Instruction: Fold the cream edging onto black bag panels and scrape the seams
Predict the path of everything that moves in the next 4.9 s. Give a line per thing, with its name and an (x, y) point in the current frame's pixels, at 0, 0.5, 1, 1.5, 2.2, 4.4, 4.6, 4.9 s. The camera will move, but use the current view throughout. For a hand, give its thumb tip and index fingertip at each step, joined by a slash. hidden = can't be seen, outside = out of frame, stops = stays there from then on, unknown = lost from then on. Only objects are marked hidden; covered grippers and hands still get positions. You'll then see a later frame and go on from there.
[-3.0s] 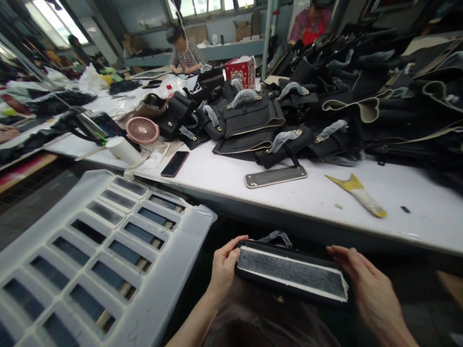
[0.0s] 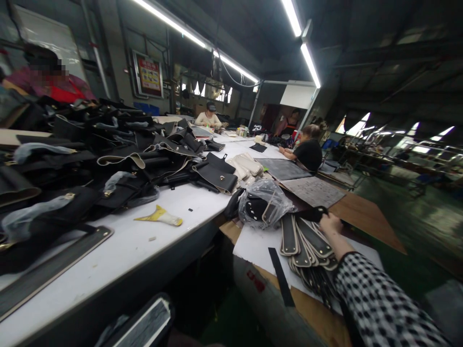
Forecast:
black studded base panel: (310, 214) (258, 265) outside outside outside outside outside outside

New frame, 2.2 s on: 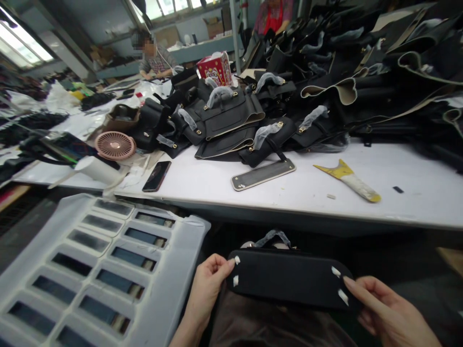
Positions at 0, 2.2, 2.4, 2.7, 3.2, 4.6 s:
black handbag body: (288, 265) (286, 264) (285, 263) (284, 266) (284, 267) (286, 280)
left hand: (235, 259)/(227, 272) (232, 258)/(225, 271) (234, 258)/(226, 272) (236, 261)/(226, 274) (237, 263)/(227, 275) (242, 288)/(250, 280)

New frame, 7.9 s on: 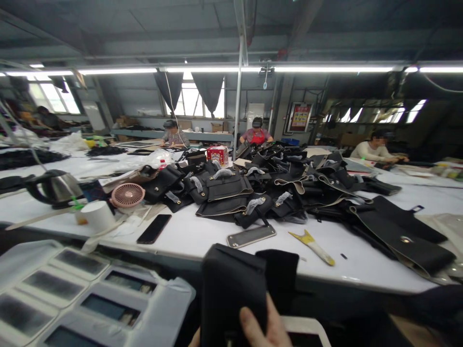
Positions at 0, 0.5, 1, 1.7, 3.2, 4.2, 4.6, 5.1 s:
black handbag body: hidden (152, 336) outside outside outside outside outside outside
black studded base panel: hidden (125, 341) outside outside outside outside outside outside

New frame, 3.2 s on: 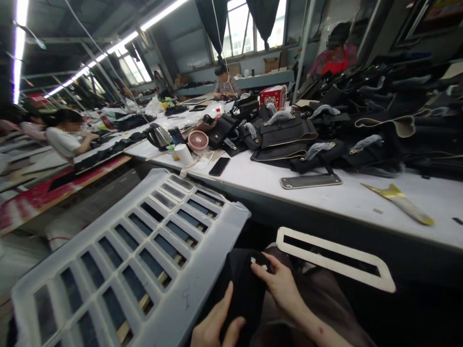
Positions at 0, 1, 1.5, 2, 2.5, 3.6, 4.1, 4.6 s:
black handbag body: (239, 294) (246, 275) (241, 280) (250, 299) (262, 304) (259, 302) (261, 303) (260, 282)
black studded base panel: (245, 297) (247, 284) (241, 286) (251, 302) (262, 307) (260, 290) (261, 294) (264, 297)
right hand: (254, 267)/(254, 257) (253, 249)/(252, 265) (241, 256)/(245, 238) (253, 279)/(253, 257) (265, 283)/(263, 260) (277, 287)/(256, 285) (267, 266)/(257, 269) unknown

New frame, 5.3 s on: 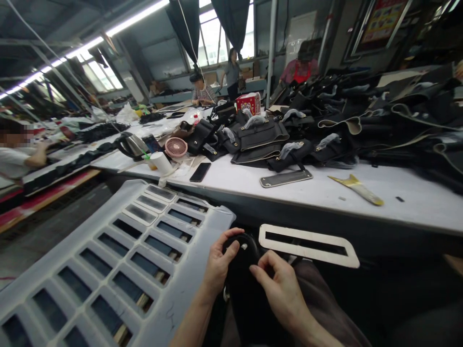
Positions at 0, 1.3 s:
left hand: (238, 242)/(240, 232) (232, 234)/(232, 234)
right hand: (254, 264)/(261, 275) (236, 243)/(250, 260)

